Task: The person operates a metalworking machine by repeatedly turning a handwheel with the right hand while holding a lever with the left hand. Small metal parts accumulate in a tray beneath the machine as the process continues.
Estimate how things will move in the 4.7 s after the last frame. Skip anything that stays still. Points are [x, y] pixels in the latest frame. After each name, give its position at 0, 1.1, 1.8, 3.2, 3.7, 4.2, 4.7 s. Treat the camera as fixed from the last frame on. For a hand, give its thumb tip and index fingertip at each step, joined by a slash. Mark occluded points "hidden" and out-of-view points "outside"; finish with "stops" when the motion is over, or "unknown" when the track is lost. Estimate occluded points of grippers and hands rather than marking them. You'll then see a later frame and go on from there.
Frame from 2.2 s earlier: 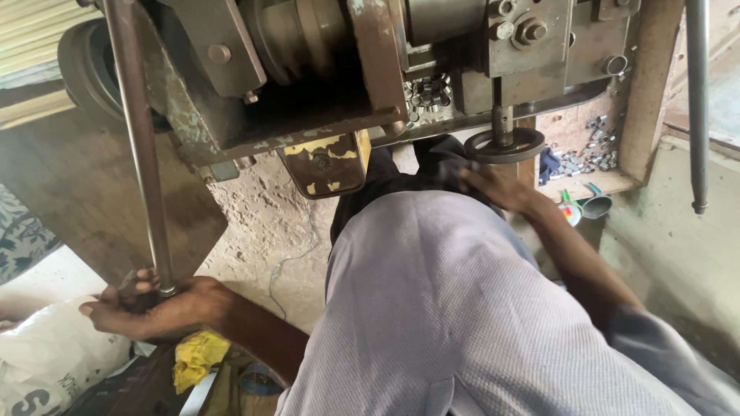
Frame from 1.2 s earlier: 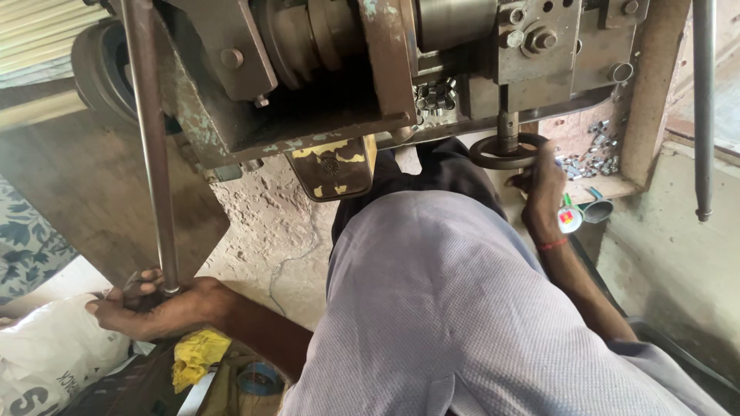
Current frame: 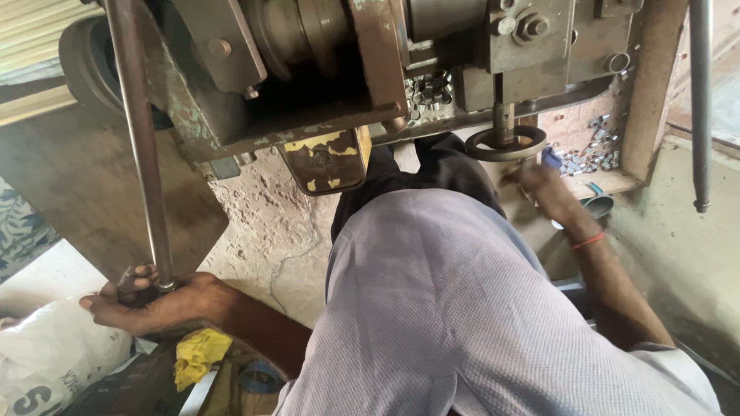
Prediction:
right hand: [517, 165]/[509, 175] [543, 134]/[512, 141] [549, 136]/[518, 154] [474, 162]/[478, 151] [577, 123]/[529, 145] [491, 153]/[492, 155] [473, 165]/[480, 177]

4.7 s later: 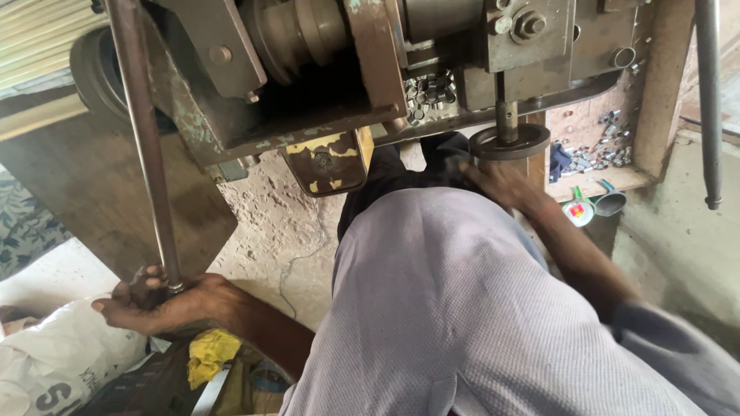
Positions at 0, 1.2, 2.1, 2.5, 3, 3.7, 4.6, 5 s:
right hand: [479, 165]/[486, 178] [580, 124]/[527, 138] [527, 155]/[520, 161] [506, 142]/[495, 139] [502, 152]/[503, 139] [580, 123]/[531, 143] [488, 158]/[479, 147] [490, 166]/[491, 152]

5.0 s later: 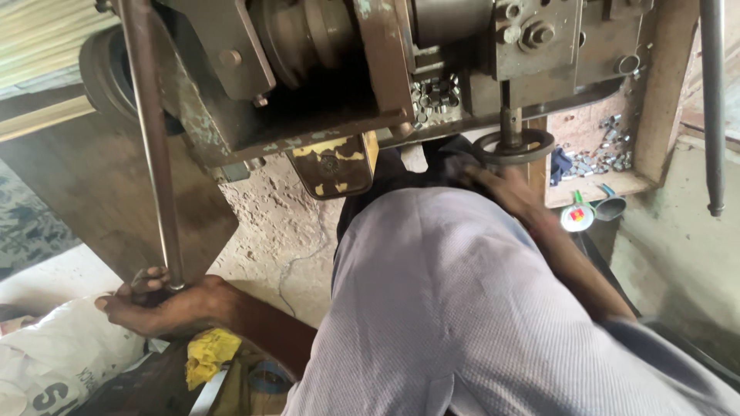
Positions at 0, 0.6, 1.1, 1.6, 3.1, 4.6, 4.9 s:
right hand: [488, 170]/[489, 156] [564, 138]/[525, 149] [573, 136]/[533, 163] [533, 160]/[524, 163] [582, 134]/[536, 162] [512, 170]/[504, 158] [482, 171]/[481, 168]

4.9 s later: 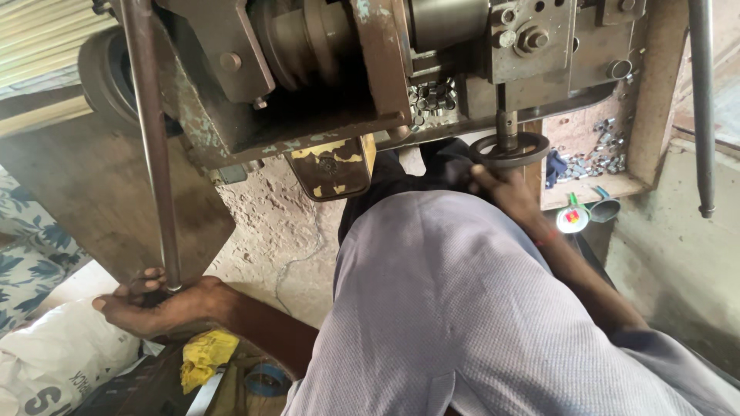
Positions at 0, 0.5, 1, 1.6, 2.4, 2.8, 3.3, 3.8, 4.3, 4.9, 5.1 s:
left hand: [92, 311]/[127, 294] [102, 308]/[136, 287] [100, 306]/[135, 291] [120, 308]/[124, 288] [86, 312]/[126, 293] [90, 309]/[129, 291] [92, 309]/[129, 292] [100, 312]/[121, 291] [85, 310]/[124, 291] [97, 308]/[131, 289] [98, 308]/[129, 289]
right hand: [482, 170]/[481, 167] [587, 135]/[533, 152] [502, 158]/[490, 168] [492, 159]/[484, 149] [501, 159]/[492, 160] [578, 130]/[532, 156] [511, 152]/[507, 159] [488, 170]/[490, 176] [476, 164]/[477, 149] [562, 131]/[523, 134] [575, 125]/[528, 134]

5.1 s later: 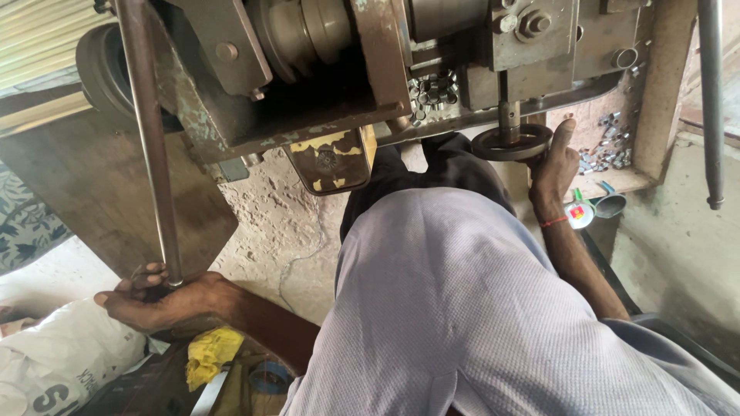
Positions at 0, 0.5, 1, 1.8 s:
long steel lever: [153, 141] [150, 139] [140, 128] [161, 131]
left hand: [100, 308]/[131, 289] [94, 310]/[130, 292] [95, 310]/[122, 288] [147, 291]/[159, 281]
right hand: [576, 123]/[529, 132] [511, 150]/[499, 157] [483, 176]/[484, 175] [514, 143]/[505, 143]

